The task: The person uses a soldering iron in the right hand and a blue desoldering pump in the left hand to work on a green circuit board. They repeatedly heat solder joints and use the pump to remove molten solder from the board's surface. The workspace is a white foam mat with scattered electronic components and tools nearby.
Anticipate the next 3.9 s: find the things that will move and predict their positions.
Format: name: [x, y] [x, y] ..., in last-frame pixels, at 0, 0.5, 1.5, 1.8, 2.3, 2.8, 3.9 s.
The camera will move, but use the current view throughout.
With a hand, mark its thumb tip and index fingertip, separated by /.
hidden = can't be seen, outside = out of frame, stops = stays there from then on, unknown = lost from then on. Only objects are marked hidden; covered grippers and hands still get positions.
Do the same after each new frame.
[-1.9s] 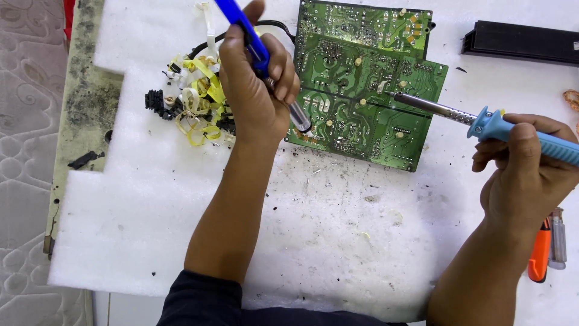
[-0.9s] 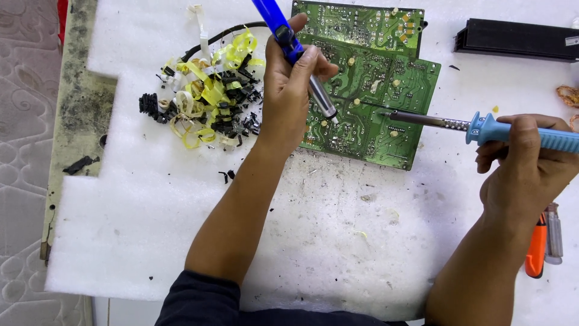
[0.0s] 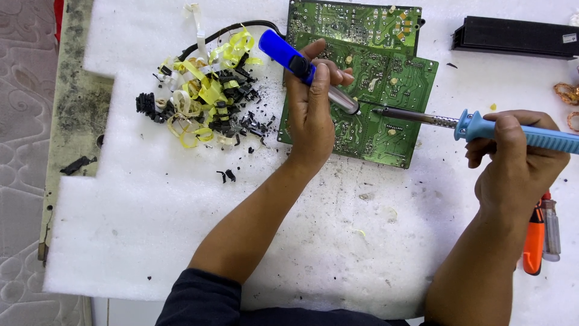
blue desoldering pump: [308, 73] [305, 65] [324, 56] [329, 57] [328, 55] stops
left hand: [320, 71]/[323, 47] [317, 62]/[318, 35] [338, 54]/[337, 29] [344, 55]/[343, 31] [342, 52]/[342, 28] stops
right hand: [503, 113]/[493, 122] [494, 126]/[488, 127] [492, 133]/[486, 128] [497, 129]/[495, 135] [507, 116]/[495, 124] [508, 116]/[499, 127] [492, 130]/[489, 127]

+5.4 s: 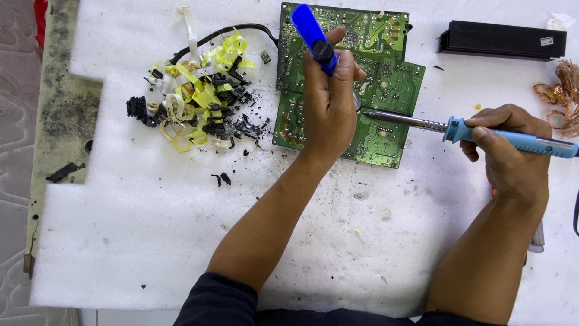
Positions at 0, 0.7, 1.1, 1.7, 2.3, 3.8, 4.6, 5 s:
blue desoldering pump: [328, 62] [330, 64] [334, 66] [298, 76] [290, 63] [295, 48] [316, 57] [323, 60]
light blue soldering iron: [461, 130] [460, 131] [472, 124] [492, 115] [480, 118] [464, 123] [460, 129] [460, 129]
left hand: [343, 61]/[340, 36] [346, 63]/[342, 37] [350, 66]/[348, 40] [249, 50]/[313, 91] [276, 39]/[300, 15] [310, 44]/[308, 21] [331, 57]/[321, 25] [338, 61]/[330, 31]
right hand: [476, 132]/[472, 126] [475, 132]/[472, 126] [491, 121]/[489, 122] [535, 98]/[503, 111] [513, 99]/[493, 114] [489, 108]/[478, 118] [482, 122]/[472, 123] [483, 123]/[473, 124]

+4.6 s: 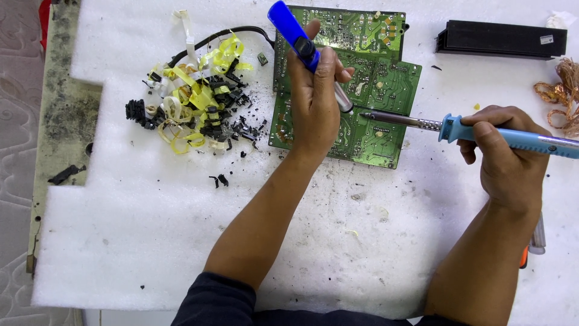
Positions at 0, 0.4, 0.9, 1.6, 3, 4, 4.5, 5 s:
blue desoldering pump: [310, 59] [317, 61] [319, 64] [320, 64] [326, 68] [286, 64] [286, 62] [297, 62]
light blue soldering iron: [457, 129] [457, 129] [455, 132] [455, 134] [459, 129] [468, 125] [466, 125] [462, 125]
left hand: [325, 58]/[315, 27] [331, 62]/[323, 32] [334, 64]/[326, 33] [334, 65]/[324, 33] [342, 68]/[337, 39] [279, 46]/[290, 17] [271, 41]/[306, 32] [294, 47]/[319, 43]
right hand: [479, 122]/[469, 123] [480, 123]/[470, 124] [476, 128]/[468, 127] [473, 131]/[465, 128] [484, 124]/[472, 125] [505, 104]/[484, 120] [500, 105]/[482, 118] [496, 104]/[477, 119]

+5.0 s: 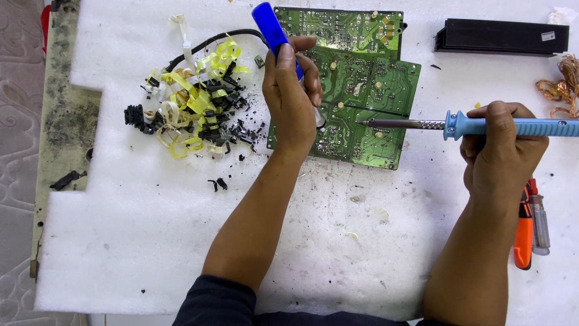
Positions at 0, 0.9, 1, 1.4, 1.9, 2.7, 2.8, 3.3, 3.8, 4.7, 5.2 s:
blue desoldering pump: [291, 65] [294, 62] [294, 62] [297, 62] [299, 67] [305, 67] [306, 67] [312, 70] [314, 70] [304, 63] [304, 62]
light blue soldering iron: [461, 125] [450, 135] [444, 139] [444, 137] [442, 141] [446, 137] [444, 138] [445, 137] [442, 141] [460, 119] [457, 118]
left hand: [288, 51]/[313, 46] [294, 53]/[318, 49] [294, 54]/[318, 48] [304, 57]/[314, 43] [319, 63]/[315, 42] [326, 66]/[320, 43] [327, 66]/[322, 44] [332, 69]/[328, 45] [334, 70]/[330, 46] [326, 62]/[322, 38] [326, 62]/[320, 38]
right hand: [495, 104]/[476, 119] [482, 115]/[467, 130] [476, 124]/[468, 135] [475, 124]/[467, 133] [467, 130]/[461, 128] [474, 125]/[472, 134] [470, 129]/[471, 134] [471, 125]/[469, 133] [463, 132]/[464, 137] [481, 101]/[477, 116] [480, 99]/[473, 115]

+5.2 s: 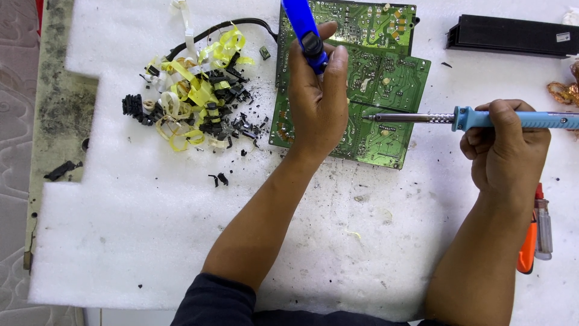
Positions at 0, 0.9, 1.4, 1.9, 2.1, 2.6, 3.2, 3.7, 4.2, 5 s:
blue desoldering pump: [315, 55] [316, 55] [316, 55] [316, 55] [321, 59] [329, 63] [328, 63] [327, 61] [331, 62] [333, 63]
light blue soldering iron: [469, 119] [469, 125] [469, 130] [464, 136] [462, 139] [467, 132] [466, 133] [465, 132] [450, 145] [445, 148]
left hand: [338, 56]/[333, 30] [339, 56]/[335, 32] [337, 55]/[337, 30] [332, 55]/[337, 32] [340, 57]/[342, 35] [348, 64]/[350, 40] [348, 64]/[350, 39] [348, 63]/[351, 40] [350, 65]/[352, 39] [352, 66]/[354, 40]
right hand: [495, 100]/[486, 116] [490, 110]/[488, 122] [485, 118]/[489, 128] [477, 131]/[483, 133] [475, 137]/[476, 134] [495, 117]/[496, 134] [493, 116]/[495, 134] [496, 113]/[492, 133] [483, 133]/[490, 149] [478, 138]/[481, 153]

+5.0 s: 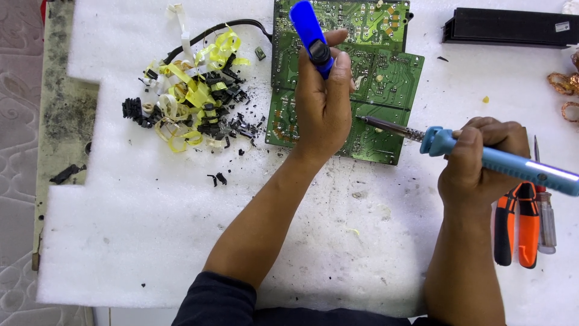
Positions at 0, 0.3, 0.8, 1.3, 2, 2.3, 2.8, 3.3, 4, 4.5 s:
blue desoldering pump: [323, 61] [321, 61] [305, 53] [302, 50] [303, 50] [302, 50] [306, 51] [308, 53] stops
light blue soldering iron: [440, 142] [438, 144] [463, 120] [464, 112] [464, 113] [464, 112] [464, 122] [460, 129] [453, 136] [452, 139]
left hand: [342, 63]/[343, 37] [340, 60]/[343, 38] [323, 53]/[323, 29] [321, 51]/[322, 29] [321, 51]/[323, 30] [322, 50]/[324, 30] [323, 53]/[326, 31] [327, 53]/[329, 31] stops
right hand: [472, 131]/[476, 147] [467, 132]/[471, 148] [499, 97]/[493, 118] [494, 89]/[477, 112] [496, 90]/[479, 109] [497, 90]/[479, 108] [495, 104]/[490, 121] [479, 112]/[486, 128] [463, 124]/[474, 133] [461, 126]/[472, 138]

